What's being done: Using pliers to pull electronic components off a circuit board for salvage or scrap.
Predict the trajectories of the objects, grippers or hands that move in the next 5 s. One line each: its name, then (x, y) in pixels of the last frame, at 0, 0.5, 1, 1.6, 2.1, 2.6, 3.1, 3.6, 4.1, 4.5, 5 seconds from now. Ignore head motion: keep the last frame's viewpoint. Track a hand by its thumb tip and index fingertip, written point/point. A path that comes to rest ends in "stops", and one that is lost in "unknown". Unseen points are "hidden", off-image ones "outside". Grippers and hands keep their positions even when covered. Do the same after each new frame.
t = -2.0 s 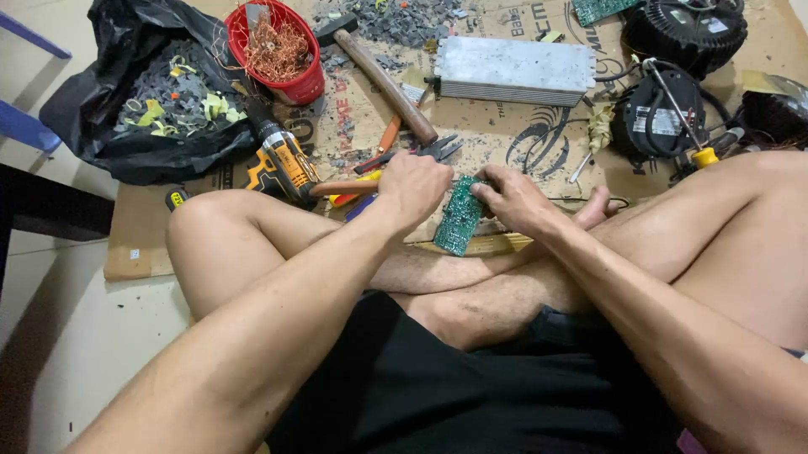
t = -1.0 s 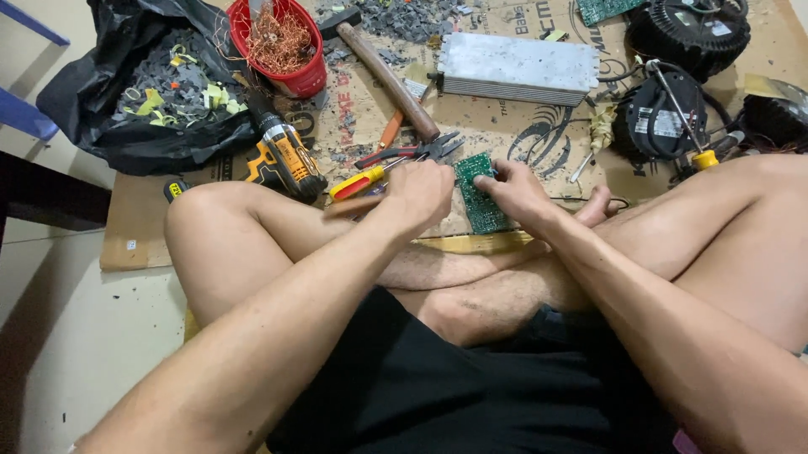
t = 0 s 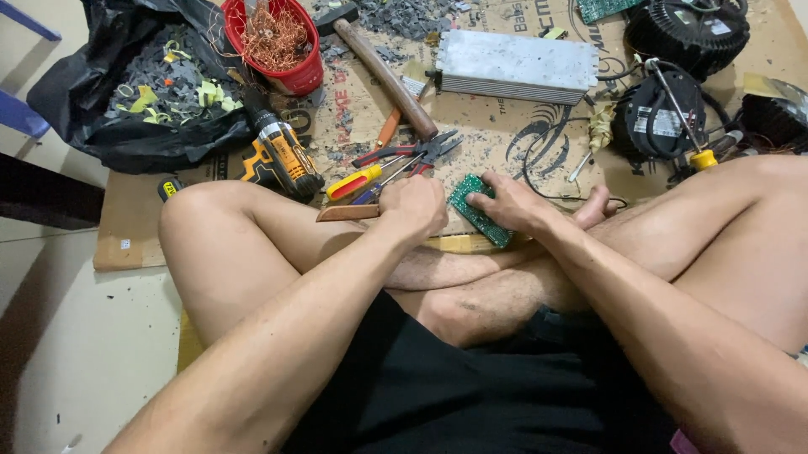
wooden-handled knife: (377, 211) (381, 207) (395, 200) (378, 227) (381, 223) (398, 207) (382, 218) (381, 226) (397, 207) (352, 212) (377, 232)
left hand: (438, 206)/(430, 207) (448, 205)/(436, 198) (444, 191)/(442, 198) (433, 208)/(426, 210) (435, 205)/(428, 205) (444, 200)/(440, 204) (438, 202)/(432, 205) (442, 213)/(432, 211) (444, 195)/(439, 206) (406, 198)/(403, 201) (424, 212)/(424, 219)
right hand: (464, 199)/(475, 192) (464, 199)/(475, 189) (467, 198)/(477, 189) (467, 199)/(478, 189) (467, 199)/(477, 188) (469, 201)/(481, 191) (467, 201)/(478, 190) (466, 200)/(478, 191) (466, 199)/(476, 190) (453, 225)/(461, 208) (466, 221)/(469, 193)

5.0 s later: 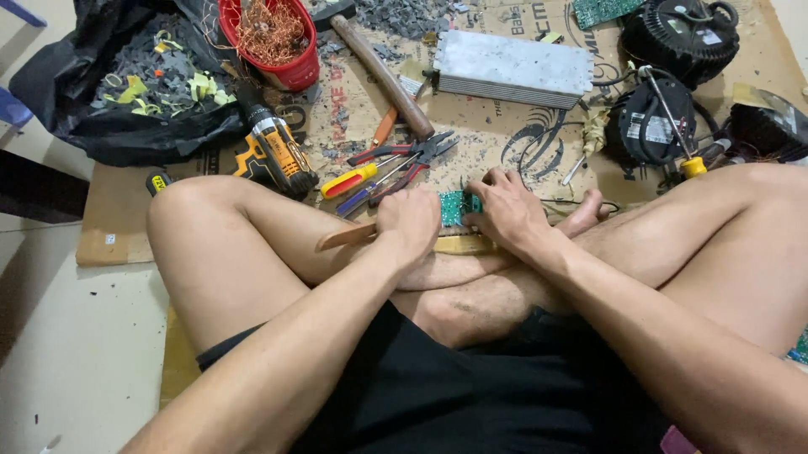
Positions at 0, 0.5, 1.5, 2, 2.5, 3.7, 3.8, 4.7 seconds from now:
wooden-handled knife: (375, 230) (374, 231) (371, 228) (372, 231) (375, 222) (394, 238) (394, 237) (382, 251)
left hand: (422, 211)/(422, 218) (428, 223)/(429, 224) (436, 228)/(424, 228) (450, 221)/(440, 238) (447, 218)/(441, 236) (451, 215)/(448, 220) (455, 233)/(448, 229) (461, 229)/(442, 223)
right hand: (464, 220)/(467, 192) (464, 213)/(465, 188) (471, 222)/(473, 194) (472, 221)/(476, 195) (473, 219)/(479, 197) (483, 229)/(487, 205) (483, 230)/(488, 206) (481, 214)/(494, 195)

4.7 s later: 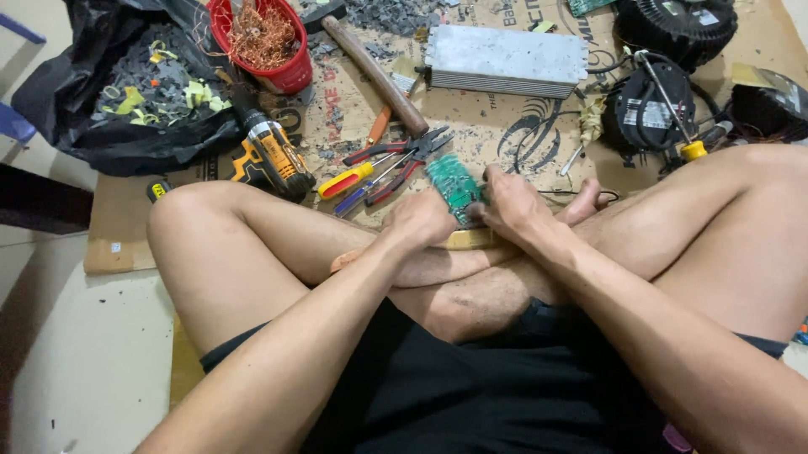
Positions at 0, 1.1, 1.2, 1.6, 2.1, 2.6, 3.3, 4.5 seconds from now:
wooden-handled knife: (376, 248) (393, 233) (387, 233) (365, 252) (365, 251) (374, 239) (386, 223) (381, 222)
left hand: (454, 223)/(436, 217) (443, 201)/(445, 198) (438, 209)/(435, 214) (446, 218)/(431, 217) (454, 216)/(437, 215) (456, 225)/(448, 222) (451, 215)/(442, 211) (434, 199)/(431, 202)
right hand: (475, 207)/(487, 187) (479, 203)/(460, 171) (479, 206)/(460, 176) (478, 203)/(468, 178) (478, 206)/(469, 182) (488, 198)/(466, 178) (494, 195)/(465, 174) (479, 198)/(478, 166)

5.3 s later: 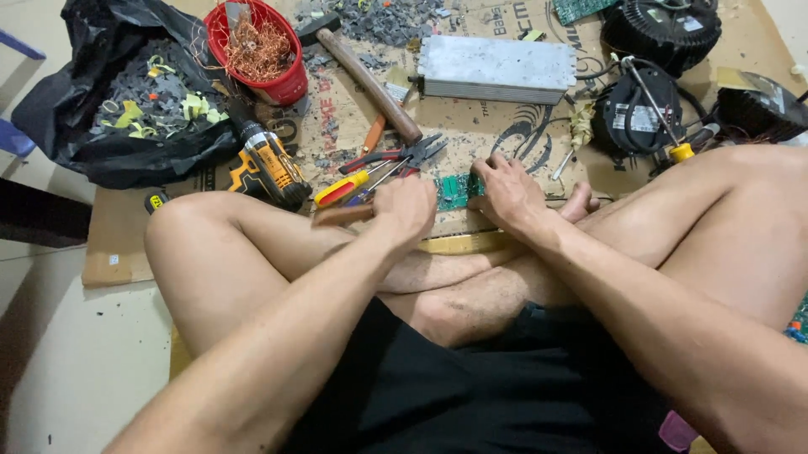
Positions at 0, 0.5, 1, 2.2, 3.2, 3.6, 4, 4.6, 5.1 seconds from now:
wooden-handled knife: (371, 211) (370, 228) (371, 240) (372, 226) (370, 244) (369, 243) (370, 229) (375, 189) (371, 198)
left hand: (425, 203)/(421, 206) (420, 202)/(421, 210) (422, 218)/(421, 225) (422, 203)/(413, 201) (420, 193)/(416, 207) (423, 205)/(416, 210) (417, 202)/(416, 206) (420, 193)/(418, 202) (419, 192)/(417, 200)

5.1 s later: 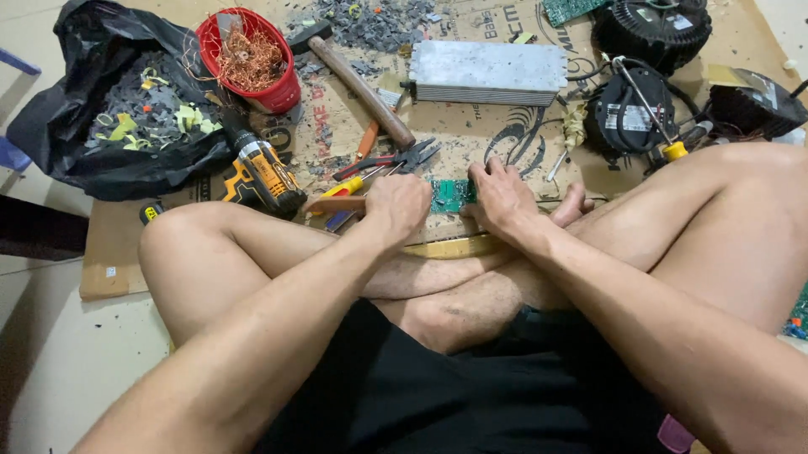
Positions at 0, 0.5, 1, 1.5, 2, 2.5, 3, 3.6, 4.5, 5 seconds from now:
wooden-handled knife: (364, 204) (356, 205) (364, 228) (365, 227) (326, 209) (319, 176) (301, 173) stops
red-handled pliers: (400, 161) (400, 161) (400, 161) (400, 161) (400, 161) (400, 161) (392, 165) (393, 156) (386, 169) (386, 169)
blue-handled screwdriver: (347, 213) (347, 213) (347, 213) (347, 213) (342, 211) (338, 208) (333, 205) (323, 201) (365, 258) (370, 252)
left hand: (412, 197)/(411, 205) (414, 208)/(408, 205) (426, 200)/(413, 201) (416, 204)/(412, 210) (384, 187)/(385, 188) (363, 185)/(365, 179) (367, 206)/(356, 191) (357, 201)/(351, 190) (396, 253)/(406, 249) (393, 252)/(411, 238)
right hand: (464, 209)/(475, 180) (464, 208)/(473, 178) (470, 206)/(473, 179) (468, 205)/(473, 178) (478, 201)/(474, 175) (445, 196)/(466, 174) (453, 211)/(464, 166) (460, 222)/(466, 162) stops

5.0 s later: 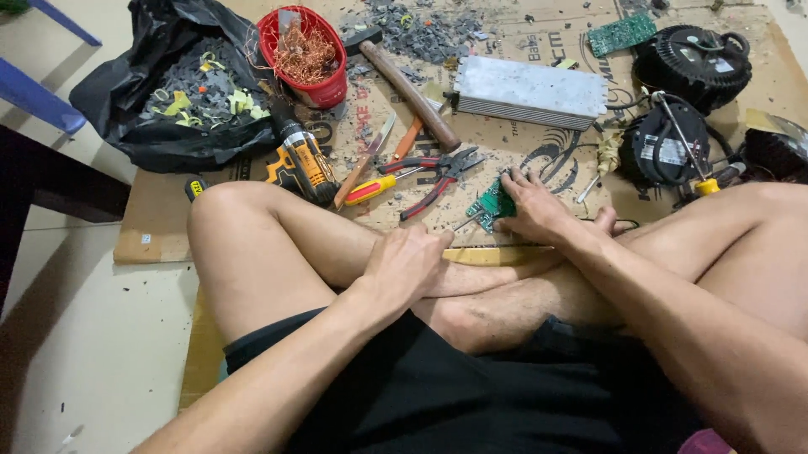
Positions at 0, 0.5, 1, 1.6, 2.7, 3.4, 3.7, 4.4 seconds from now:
left hand: (431, 250)/(448, 240) (431, 251)/(440, 241) (447, 241)/(453, 233) (437, 260)/(450, 240) (437, 265)/(448, 249) (449, 257)/(457, 232) (440, 259)/(452, 234) (441, 254)/(451, 237)

